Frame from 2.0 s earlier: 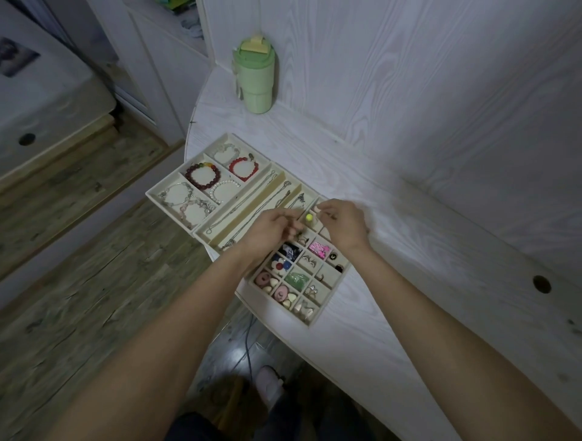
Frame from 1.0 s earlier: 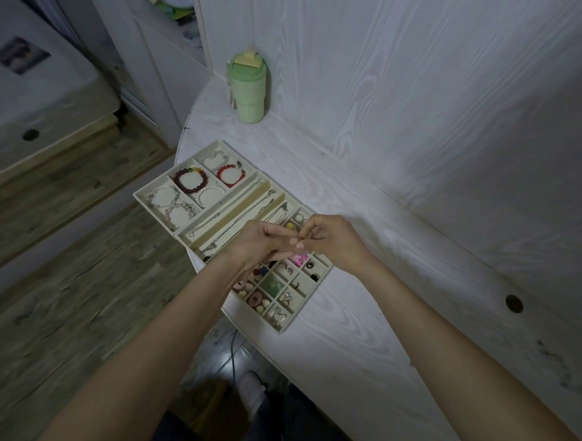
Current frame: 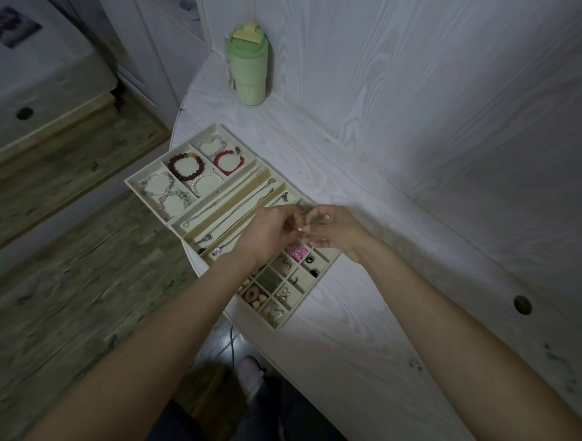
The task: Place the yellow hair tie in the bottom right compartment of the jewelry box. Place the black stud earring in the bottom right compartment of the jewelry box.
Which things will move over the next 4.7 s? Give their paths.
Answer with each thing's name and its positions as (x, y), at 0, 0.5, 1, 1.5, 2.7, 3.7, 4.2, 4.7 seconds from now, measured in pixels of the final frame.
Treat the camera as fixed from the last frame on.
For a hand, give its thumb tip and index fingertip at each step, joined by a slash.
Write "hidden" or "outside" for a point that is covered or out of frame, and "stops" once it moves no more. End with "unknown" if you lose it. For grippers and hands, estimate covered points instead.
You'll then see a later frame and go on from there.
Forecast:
left hand: (299, 232)/(300, 226) (256, 232)/(282, 205) (256, 233)/(280, 202) (259, 229)/(279, 212) (261, 232)/(286, 210) outside outside outside
right hand: (302, 231)/(305, 226) (316, 234)/(309, 238) (326, 232)/(313, 238) (324, 238)/(314, 238) (311, 232)/(310, 224) outside outside outside

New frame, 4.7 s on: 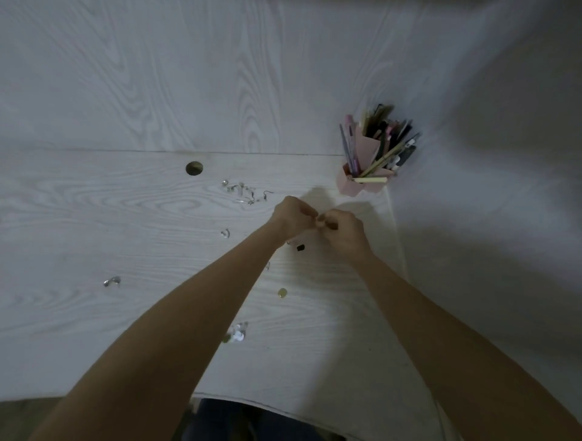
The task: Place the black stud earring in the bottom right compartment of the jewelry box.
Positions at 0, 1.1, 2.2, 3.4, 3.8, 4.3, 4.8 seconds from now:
yellow ball earring: (318, 221) (219, 232) outside outside outside stops
black stud earring: (300, 247) hidden hidden hidden hidden outside outside
left hand: (316, 223)/(317, 216) (174, 228)/(169, 227) outside outside outside outside outside
right hand: (319, 224)/(317, 223) (213, 239)/(210, 235) outside outside outside outside outside

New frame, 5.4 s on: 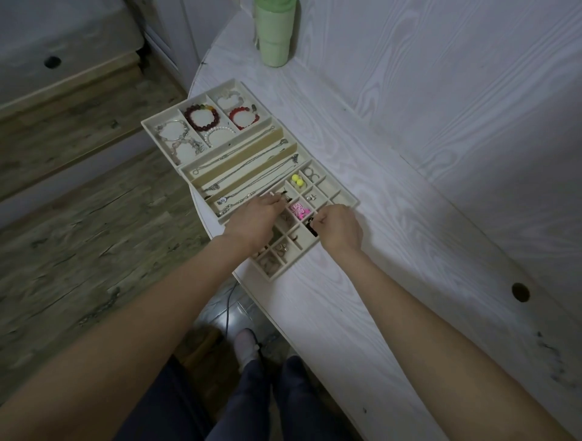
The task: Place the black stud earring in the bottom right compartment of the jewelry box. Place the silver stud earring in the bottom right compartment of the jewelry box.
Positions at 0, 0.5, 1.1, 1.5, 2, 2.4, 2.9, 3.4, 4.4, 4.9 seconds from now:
silver stud earring: hidden hidden hidden hidden hidden outside outside outside (545, 343) (362, 226)
left hand: (256, 218)/(287, 190) (259, 215)/(287, 191) (262, 210)/(286, 191) (263, 211)/(285, 191) (347, 236)/(354, 226) (491, 317)/(492, 326) (553, 376)/outside (571, 364)/(572, 352) (528, 325)/(527, 333) (349, 215)/(352, 221)
right hand: (327, 226)/(320, 228) (320, 225)/(318, 234) (322, 224)/(317, 227) (318, 221)/(312, 229) (385, 252)/(377, 251) (529, 365)/(527, 345) (574, 394)/(573, 376) (575, 396)/outside (536, 325)/(517, 324) (372, 232)/(358, 224)

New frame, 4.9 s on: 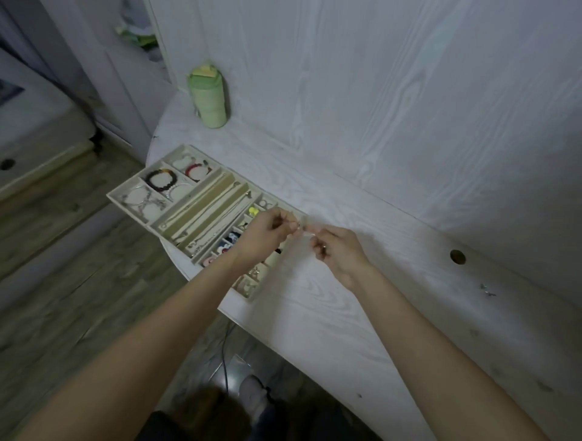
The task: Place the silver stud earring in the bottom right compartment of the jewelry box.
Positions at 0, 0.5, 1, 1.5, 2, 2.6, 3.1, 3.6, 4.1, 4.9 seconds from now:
silver stud earring: (303, 228) (284, 219) (291, 223) (289, 227) (288, 227) (283, 230) stops
left hand: (292, 223)/(295, 227) (285, 213)/(282, 218) (269, 222)/(269, 222) (280, 219)/(274, 208) (275, 220)/(274, 217) (264, 228)/(277, 226) (264, 231)/(279, 223) (264, 229)/(285, 218) (267, 227)/(276, 225) (267, 222)/(267, 221)
right hand: (314, 233)/(302, 229) (287, 221)/(282, 221) (297, 224)/(293, 225) (297, 227)/(292, 231) (293, 228)/(291, 231) (291, 229)/(290, 238) (318, 221)/(312, 217) (306, 222)/(296, 219) (284, 228)/(281, 230) (300, 219)/(292, 226)

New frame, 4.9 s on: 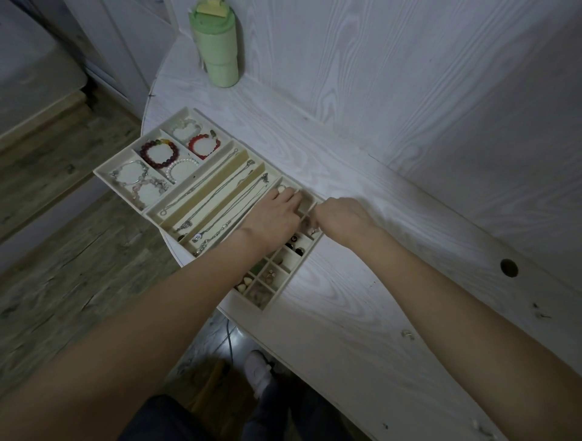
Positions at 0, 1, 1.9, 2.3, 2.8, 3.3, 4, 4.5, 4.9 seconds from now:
silver long-post earring: hidden hidden hidden (336, 221) (328, 215) (315, 214) (328, 222) (320, 224) (315, 225)
left hand: (290, 218)/(289, 215) (291, 228)/(308, 220) (287, 229)/(297, 224) (283, 221)/(306, 209) (321, 219)/(322, 217) (304, 209)/(307, 212) (301, 222)/(305, 221) stops
right hand: (330, 215)/(318, 221) (339, 226)/(320, 227) (343, 229)/(321, 228) (331, 217)/(318, 219) (322, 225)/(314, 200) (320, 221)/(312, 221) (331, 220)/(327, 218) (326, 222)/(321, 225) (323, 222)/(323, 225)

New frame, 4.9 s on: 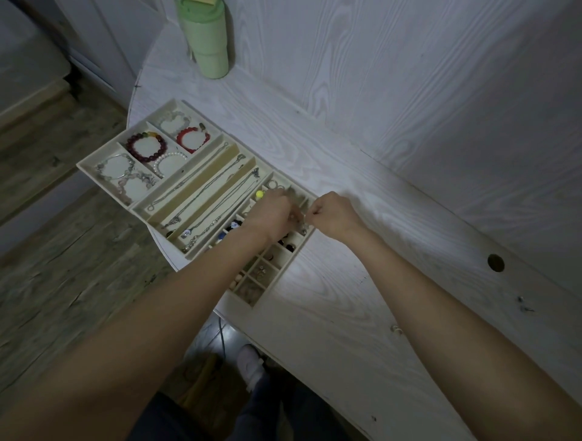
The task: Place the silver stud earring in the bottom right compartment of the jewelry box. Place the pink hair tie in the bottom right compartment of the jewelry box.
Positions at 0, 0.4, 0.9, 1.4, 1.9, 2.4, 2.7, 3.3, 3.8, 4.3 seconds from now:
left hand: (296, 217)/(300, 216) (273, 222)/(294, 219) (274, 222)/(294, 217) (276, 226)/(298, 217) (275, 224)/(299, 215) (274, 225)/(297, 213) (279, 223)/(301, 210) (283, 227)/(303, 216) (280, 228)/(297, 216) (322, 229)/(336, 220)
right hand: (314, 218)/(314, 221) (318, 216)/(306, 219) (320, 210)/(310, 207) (323, 223)/(311, 218) (323, 224)/(307, 219) (319, 230)/(305, 222) (321, 229)/(310, 222) (320, 229)/(312, 224) (317, 230)/(309, 224) (367, 239)/(360, 225)

